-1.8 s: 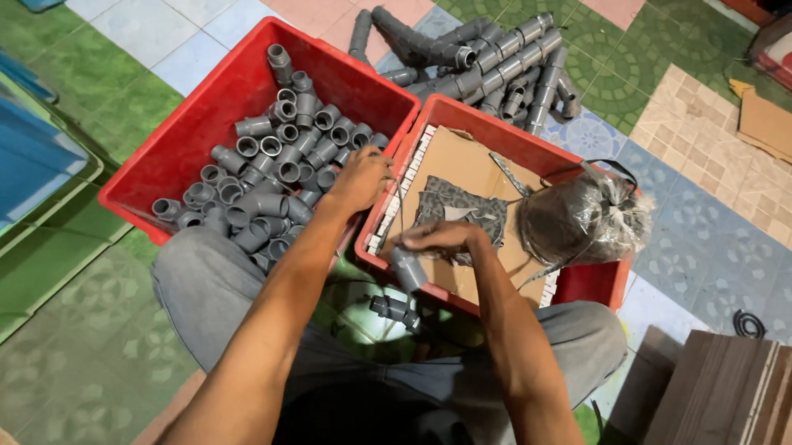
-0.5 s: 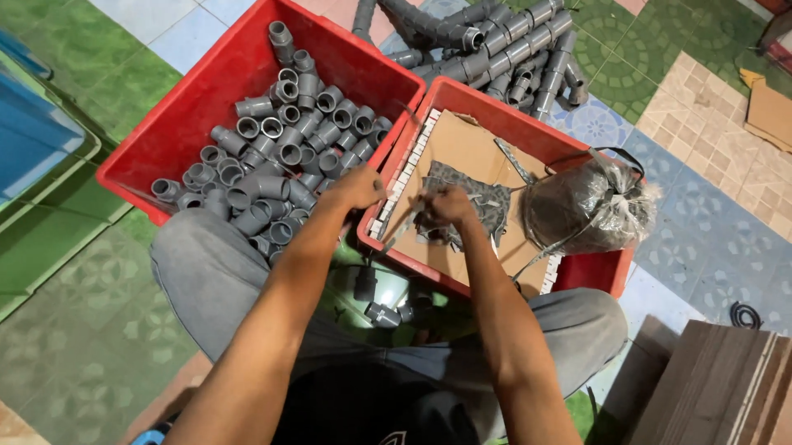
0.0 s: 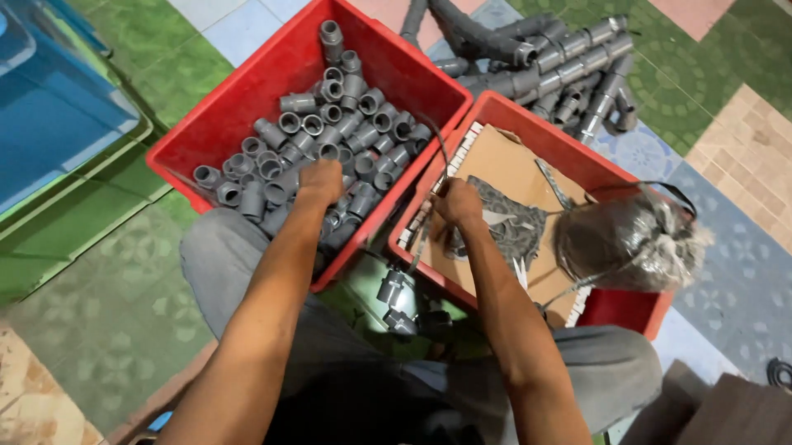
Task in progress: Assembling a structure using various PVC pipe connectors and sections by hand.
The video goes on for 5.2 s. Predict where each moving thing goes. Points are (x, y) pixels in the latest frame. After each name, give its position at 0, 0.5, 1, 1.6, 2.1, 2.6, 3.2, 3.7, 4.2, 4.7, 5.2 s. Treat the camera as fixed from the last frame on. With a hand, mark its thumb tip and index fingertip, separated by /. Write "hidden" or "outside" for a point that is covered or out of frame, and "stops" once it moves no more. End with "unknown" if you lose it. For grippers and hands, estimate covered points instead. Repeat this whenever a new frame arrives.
gray PVC socket fitting: hidden hidden hidden (359, 177) (404, 159) (414, 176) (410, 179) (414, 182) (407, 171) (426, 181) (424, 180)
long thin gray fabric strip: (433, 204) (442, 136) (447, 141) (441, 140) (444, 139) (440, 184) (456, 224) (472, 276) (493, 290) (485, 293) (495, 295)
left hand: (338, 184)/(332, 182) (345, 187)/(346, 190) (374, 201)/(365, 193) (366, 178)/(362, 189) (391, 175)/(400, 166) (412, 198)/(417, 165) (406, 196)/(406, 171) (406, 200)/(410, 174) (401, 191)/(403, 155) (418, 201)/(426, 164) (415, 198)/(421, 162)
right hand: (433, 198)/(439, 195) (381, 164)/(380, 159) (370, 185)/(373, 189) (358, 175)/(369, 181) (394, 163)/(404, 145) (441, 156)/(470, 145) (481, 187)/(492, 176) (442, 179)/(445, 163) (470, 192)/(468, 186) (482, 185)/(480, 182) (496, 200)/(491, 195)

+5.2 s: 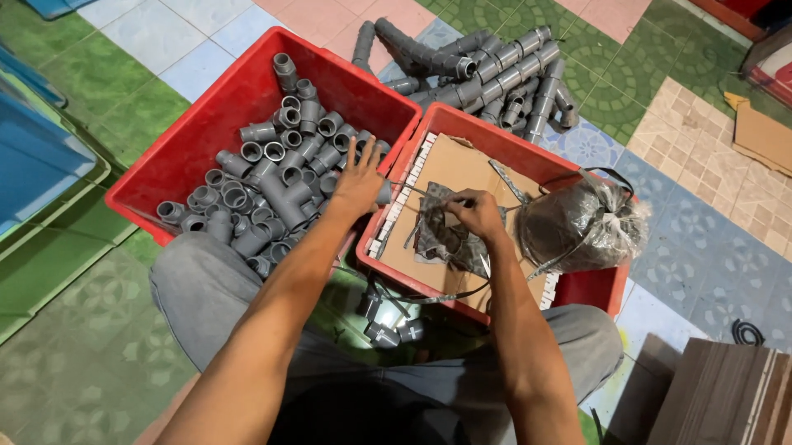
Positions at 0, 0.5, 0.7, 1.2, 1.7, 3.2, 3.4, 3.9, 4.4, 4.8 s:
gray PVC socket fitting: (380, 192) (385, 189) (396, 195) (414, 210) (407, 263) (377, 298) stops
long thin gray fabric strip: (460, 293) (463, 294) (464, 294) (469, 274) (409, 217) (421, 214) (427, 178) (435, 200) (463, 179) (409, 235)
left hand: (375, 210)/(377, 176) (378, 209)/(378, 174) (390, 214)/(394, 181) (392, 198)/(397, 185) (402, 185)/(406, 180) (434, 181)/(430, 188) (436, 154)/(433, 158) (418, 261)/(414, 257) (426, 255)/(413, 261) (395, 248)/(399, 245)
right hand: (449, 203)/(445, 199) (452, 209)/(449, 207) (439, 213)/(433, 209) (427, 223)/(436, 221) (433, 260)/(420, 255) (412, 232)/(418, 221) (397, 235)/(396, 251) (424, 212)/(421, 221) (459, 180)/(462, 180) (399, 261)/(404, 260)

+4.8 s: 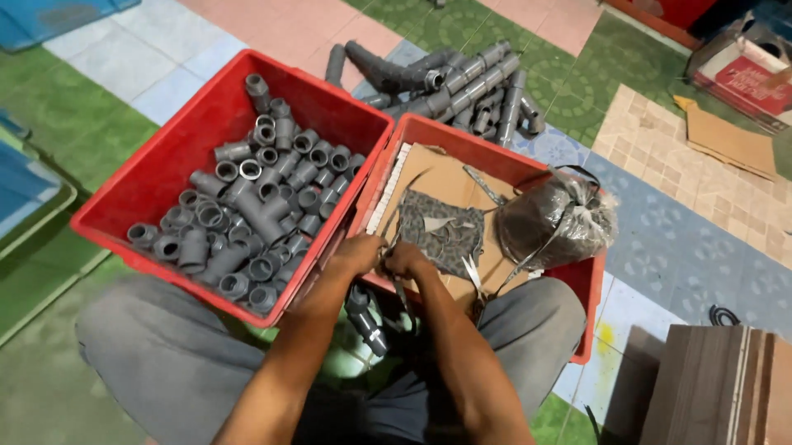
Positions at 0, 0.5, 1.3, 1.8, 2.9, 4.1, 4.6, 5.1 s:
gray PVC socket fitting: hidden hidden (272, 263) (266, 253) (258, 244) (273, 240) (274, 242) (303, 215)
long thin gray fabric strip: (391, 241) (373, 238) (361, 206) (361, 206) (361, 206) (361, 206) (361, 206) (342, 243)
left hand: (378, 255)/(382, 252) (352, 222)/(354, 217) (261, 261)/(258, 260) (257, 251)/(255, 251) (259, 269)/(240, 252) (281, 256)/(265, 241) (285, 258)/(268, 240) (311, 230)/(296, 213)
right hand: (382, 269)/(388, 268) (372, 223)/(374, 218) (276, 271)/(272, 255) (266, 273)/(270, 255) (249, 242)/(258, 230) (268, 232)/(265, 225) (265, 233)/(264, 232) (305, 195)/(298, 196)

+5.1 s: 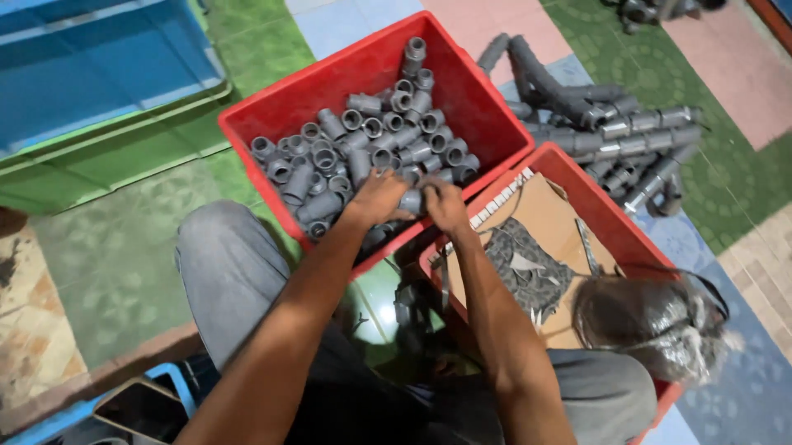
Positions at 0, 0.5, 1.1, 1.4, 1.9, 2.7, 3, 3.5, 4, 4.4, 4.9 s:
gray PVC socket fitting: (412, 200) (515, 207) (524, 229) (534, 259) (523, 254) (512, 253) (502, 242) (539, 262) (549, 267) (540, 304) (509, 332)
long thin gray fabric strip: (445, 253) (446, 261) (451, 269) (517, 285) (520, 256) (513, 239) (511, 241) (503, 227) (475, 225) (506, 226) (509, 245)
left hand: (412, 217)/(405, 194) (469, 228)/(458, 198) (468, 243)/(465, 215) (473, 266)/(480, 238) (470, 259)/(475, 232) (465, 254)/(468, 226) (459, 243)/(463, 216) (472, 254)/(481, 228) (461, 227)/(465, 219) (493, 206)/(493, 204) (502, 186)/(498, 185)
right hand: (425, 185)/(417, 181) (473, 225)/(473, 238) (476, 235)/(478, 233) (511, 236)/(502, 232) (532, 225)/(530, 225) (512, 235)/(512, 246) (510, 246)/(509, 244) (494, 243)/(502, 231) (494, 262)/(499, 251) (486, 283)/(479, 277) (463, 259)/(465, 286)

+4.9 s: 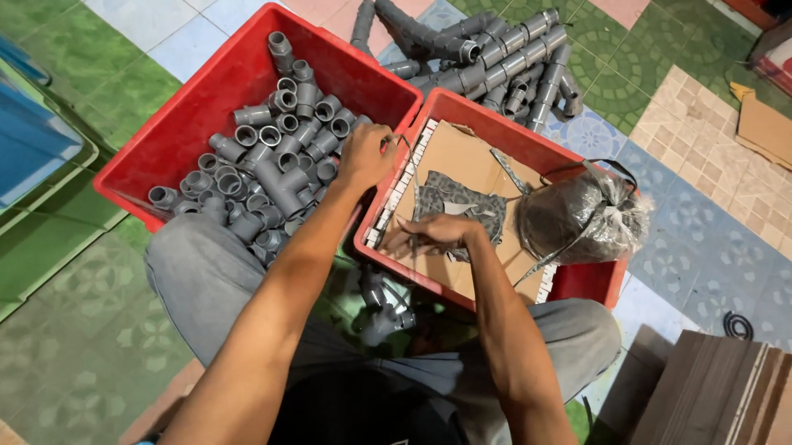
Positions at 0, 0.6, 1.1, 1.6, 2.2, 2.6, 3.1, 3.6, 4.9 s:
long thin gray fabric strip: (413, 198) (401, 200) (399, 183) (415, 178) (430, 197) (423, 188) (421, 216) (395, 171) (420, 157)
gray patterned cloth: (460, 211) (460, 211) (460, 211) (460, 211) (460, 211) (460, 211) (444, 197) (448, 190) (448, 190)
left hand: (395, 145)/(391, 145) (424, 173)/(410, 191) (412, 158)/(414, 163) (419, 201)/(406, 216) (395, 237)/(396, 226) (393, 232)/(392, 236) (394, 231)/(394, 233) (353, 180)/(348, 187) (360, 180)/(349, 153)
right hand: (381, 227)/(398, 251) (443, 157)/(439, 149) (395, 204)/(404, 190) (425, 183)/(429, 207) (426, 196)/(425, 217) (427, 233)/(438, 219) (431, 190)/(443, 186) (365, 171)/(372, 170) (397, 161)/(391, 184)

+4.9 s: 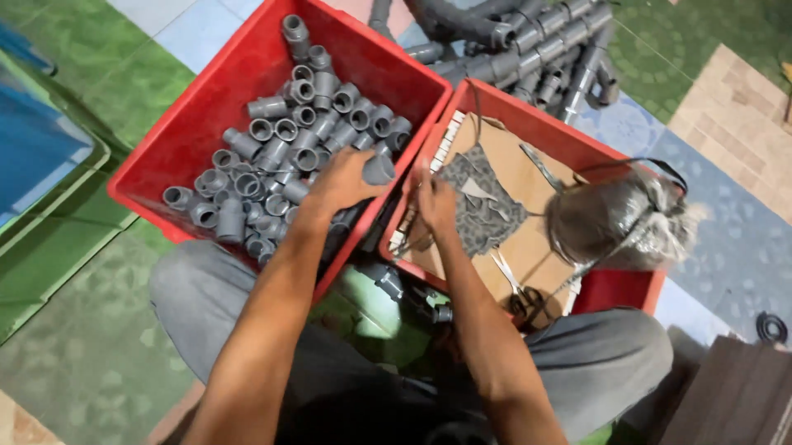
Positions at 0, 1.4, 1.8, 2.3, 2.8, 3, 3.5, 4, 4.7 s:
gray PVC socket fitting: (377, 171) (454, 225) (453, 225) (436, 203) (437, 204) (423, 190) (447, 225) (446, 224) (432, 322)
long thin gray fabric strip: (452, 161) (470, 248) (494, 276) (494, 269) (507, 273) (513, 281) (480, 279) (479, 279) (446, 244)
left hand: (388, 189)/(376, 159) (447, 245)/(443, 215) (443, 246)/(443, 217) (432, 224)/(426, 193) (430, 223)/(434, 190) (417, 212)/(420, 175) (437, 220)/(441, 206) (421, 231)/(436, 204) (437, 184)/(436, 181)
right hand: (427, 167)/(418, 189) (503, 203)/(495, 204) (474, 216)/(471, 205) (500, 206)/(497, 198) (483, 200)/(483, 193) (490, 211)/(489, 204) (444, 237)/(450, 221) (445, 246)/(450, 232) (445, 264)/(428, 258)

